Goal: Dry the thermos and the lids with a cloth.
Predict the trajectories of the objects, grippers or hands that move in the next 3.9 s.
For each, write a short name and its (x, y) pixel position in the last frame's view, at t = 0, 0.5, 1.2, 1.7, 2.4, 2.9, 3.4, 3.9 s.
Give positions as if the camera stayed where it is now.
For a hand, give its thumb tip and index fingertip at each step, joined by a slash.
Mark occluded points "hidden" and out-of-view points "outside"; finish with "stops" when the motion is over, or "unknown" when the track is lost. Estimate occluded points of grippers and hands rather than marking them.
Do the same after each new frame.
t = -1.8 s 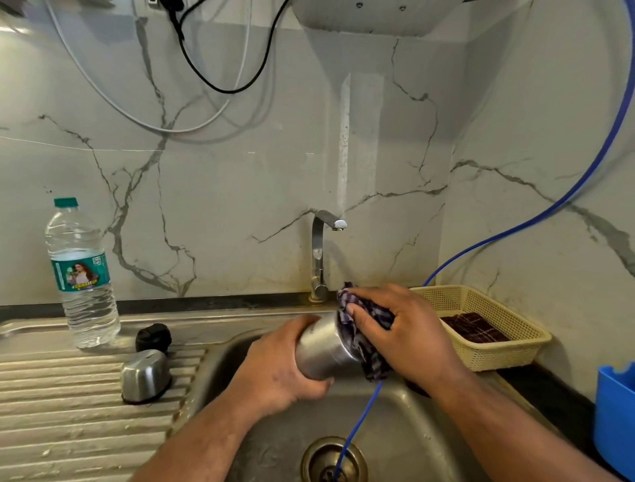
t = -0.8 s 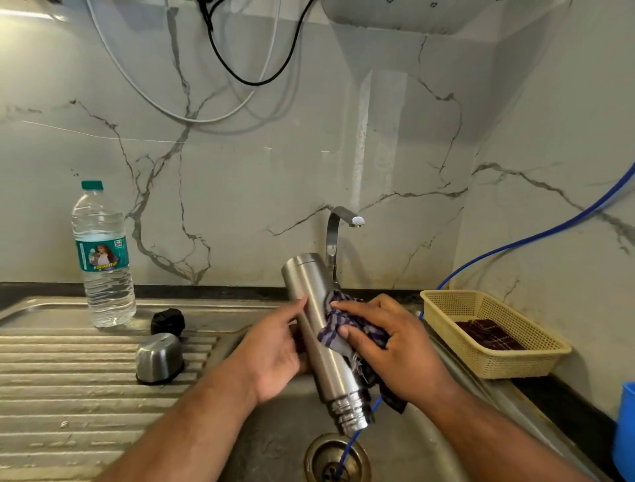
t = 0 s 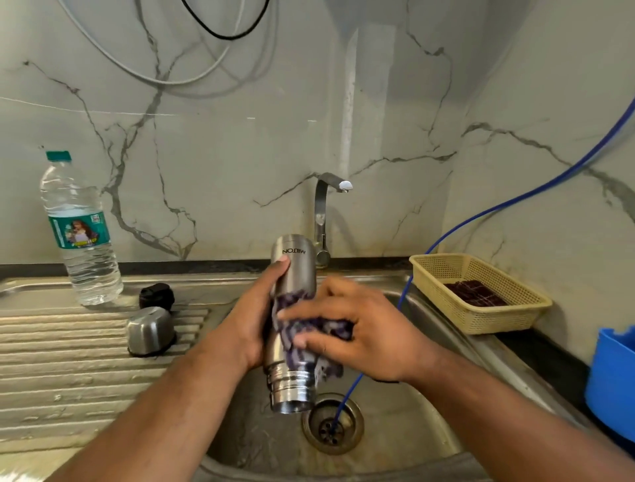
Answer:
stainless steel thermos: (292, 323) (260, 283) (248, 279) (303, 276) (322, 324) (334, 328) (322, 299) (347, 328)
purple checkered cloth: (310, 333) (291, 325) (329, 305) (379, 309) (413, 302) (412, 314) (381, 270) (413, 310)
left hand: (296, 260)/(326, 292) (259, 242)/(266, 274) (218, 232)/(233, 260) (253, 243)/(258, 277) (312, 326)/(324, 335) (359, 370)/(337, 306) (354, 319)/(319, 276) (363, 369)/(373, 334)
right hand: (300, 335)/(283, 308) (289, 367)/(273, 340) (292, 343)/(297, 261) (370, 271)/(364, 250) (389, 243)/(384, 249) (372, 254)/(378, 259) (370, 270)/(370, 231) (384, 250)/(353, 253)

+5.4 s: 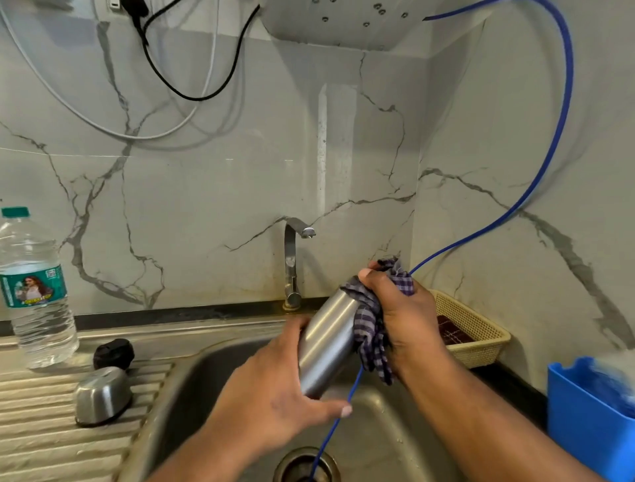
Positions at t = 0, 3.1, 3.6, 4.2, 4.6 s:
stainless steel thermos: (323, 348) (257, 307) (270, 352) (301, 387) (284, 364)
purple checkered cloth: (374, 318) (325, 389) (284, 358) (319, 340) (319, 327)
left hand: (360, 404)/(314, 316) (210, 303)/(221, 302) (261, 309)/(298, 330) (261, 302)/(328, 344) (301, 308)/(319, 330)
right hand: (358, 273)/(365, 269) (310, 298)/(301, 327) (262, 367)/(275, 322) (288, 333)/(299, 314) (301, 321)/(310, 293)

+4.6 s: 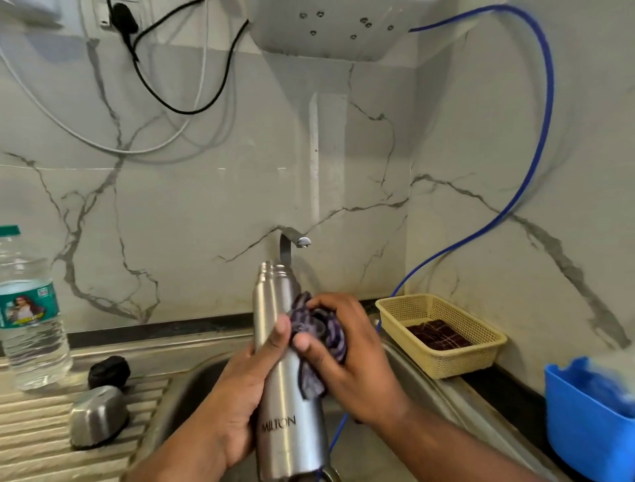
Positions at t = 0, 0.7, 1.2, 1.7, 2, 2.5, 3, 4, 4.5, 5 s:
stainless steel thermos: (284, 378) (261, 347) (190, 270) (128, 293) (140, 301) (138, 278) (158, 300) (151, 311) stops
purple checkered cloth: (317, 338) (343, 351) (307, 391) (295, 406) (289, 411) (289, 410) (289, 411) (290, 410) (310, 393) (323, 359)
steel cup lid: (98, 416) (98, 416) (98, 416) (98, 416) (98, 416) (98, 416) (98, 416) (98, 416) (125, 394) (260, 384)
left hand: (299, 321)/(318, 341) (296, 351)/(269, 321) (217, 308)/(201, 228) (113, 297)/(153, 279) (107, 295)/(151, 291) (147, 300)/(120, 271) (181, 312)/(151, 299) (156, 328)/(107, 310) (154, 393)/(125, 377) (253, 358)/(275, 364)
right hand: (300, 333)/(308, 304) (319, 334)/(325, 319) (276, 382)/(279, 355) (264, 406)/(265, 369) (259, 416)/(258, 377) (259, 416)/(258, 375) (261, 415)/(258, 375) (261, 416)/(258, 374) (277, 384)/(281, 351) (298, 330)/(314, 302)

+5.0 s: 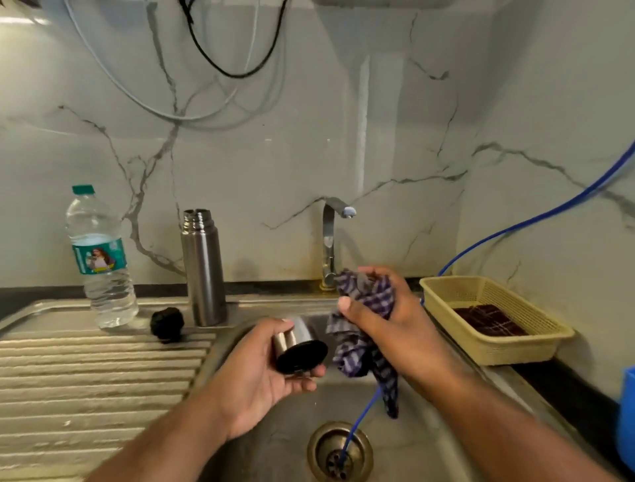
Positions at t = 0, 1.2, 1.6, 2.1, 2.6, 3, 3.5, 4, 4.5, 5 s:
purple checkered cloth: (363, 330) (319, 338) (338, 345) (353, 350) (344, 342) (350, 350) (346, 345) (353, 349) stops
steel cup lid: (299, 347) (296, 352) (301, 338) (314, 329) (309, 330) (309, 334) (310, 335) (316, 331) (316, 322) (313, 340)
left hand: (293, 321)/(313, 329) (276, 302)/(320, 320) (344, 349)/(323, 316) (316, 317)/(332, 312) (294, 306)/(327, 310) (323, 328)/(323, 307) (329, 330)/(333, 314) (322, 336)/(322, 303) (320, 329)/(323, 304) (349, 377)/(338, 326)
right hand: (339, 299)/(357, 272) (303, 317)/(309, 301) (321, 306)/(325, 300) (339, 295)/(344, 289) (326, 303)/(334, 290) (328, 303)/(336, 292) (331, 298)/(337, 292) (343, 296)/(345, 293) (344, 293)/(348, 289) (339, 297)/(346, 291)

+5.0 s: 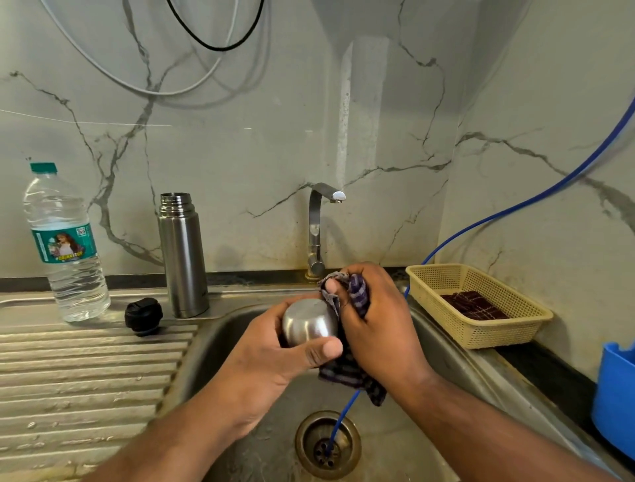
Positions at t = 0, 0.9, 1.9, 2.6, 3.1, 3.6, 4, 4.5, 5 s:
purple checkered cloth: (349, 333) (309, 335) (303, 333) (306, 333) (334, 334) (346, 324) (331, 324) (345, 331) (339, 312)
steel cup lid: (310, 324) (288, 340) hidden hidden hidden (328, 322) (327, 325) (325, 328) (313, 314)
left hand: (346, 362)/(331, 312) (316, 385)/(281, 265) (266, 296)/(314, 315) (273, 310)/(301, 321) (304, 307)/(331, 303) (337, 332)/(356, 340) (297, 307)/(326, 311) (343, 334)/(347, 356) (310, 304)/(335, 307)
right hand: (332, 282)/(338, 276) (303, 351)/(283, 307) (290, 360)/(275, 301) (305, 362)/(272, 301) (312, 308)/(311, 272) (322, 290)/(322, 268) (311, 317)/(313, 270) (324, 293)/(317, 284) (316, 296)/(326, 260)

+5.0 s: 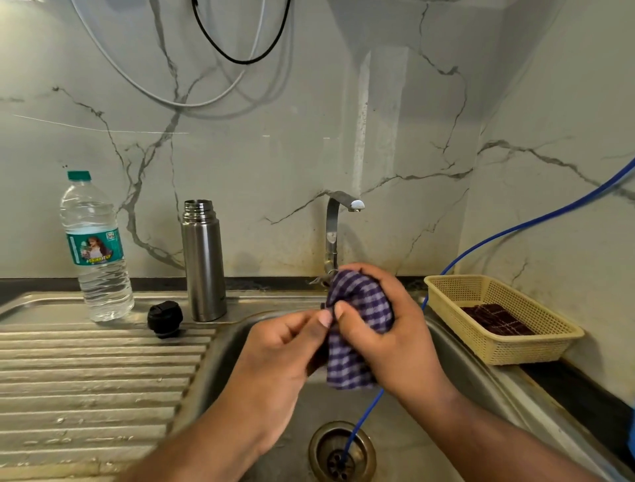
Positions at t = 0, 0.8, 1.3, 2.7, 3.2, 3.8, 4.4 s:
purple checkered cloth: (357, 323) (364, 330) (352, 350) (345, 358) (352, 351) (372, 326) (325, 354)
steel cup lid: (333, 326) (314, 307) (131, 298) (99, 333) stops
black thermos stopper: (165, 318) (165, 318) (165, 318) (170, 313) (226, 290) (320, 336) (298, 366)
left hand: (328, 314)/(353, 318) (309, 320)/(322, 308) (144, 287)/(146, 290) (175, 323)/(167, 301) (242, 308)/(226, 277) (322, 332)/(323, 328) (302, 336)/(320, 359)
right hand: (334, 306)/(345, 269) (352, 299)/(349, 286) (330, 328)/(345, 292) (321, 339)/(334, 303) (328, 328)/(354, 298) (374, 283)/(375, 277) (314, 359)/(305, 297)

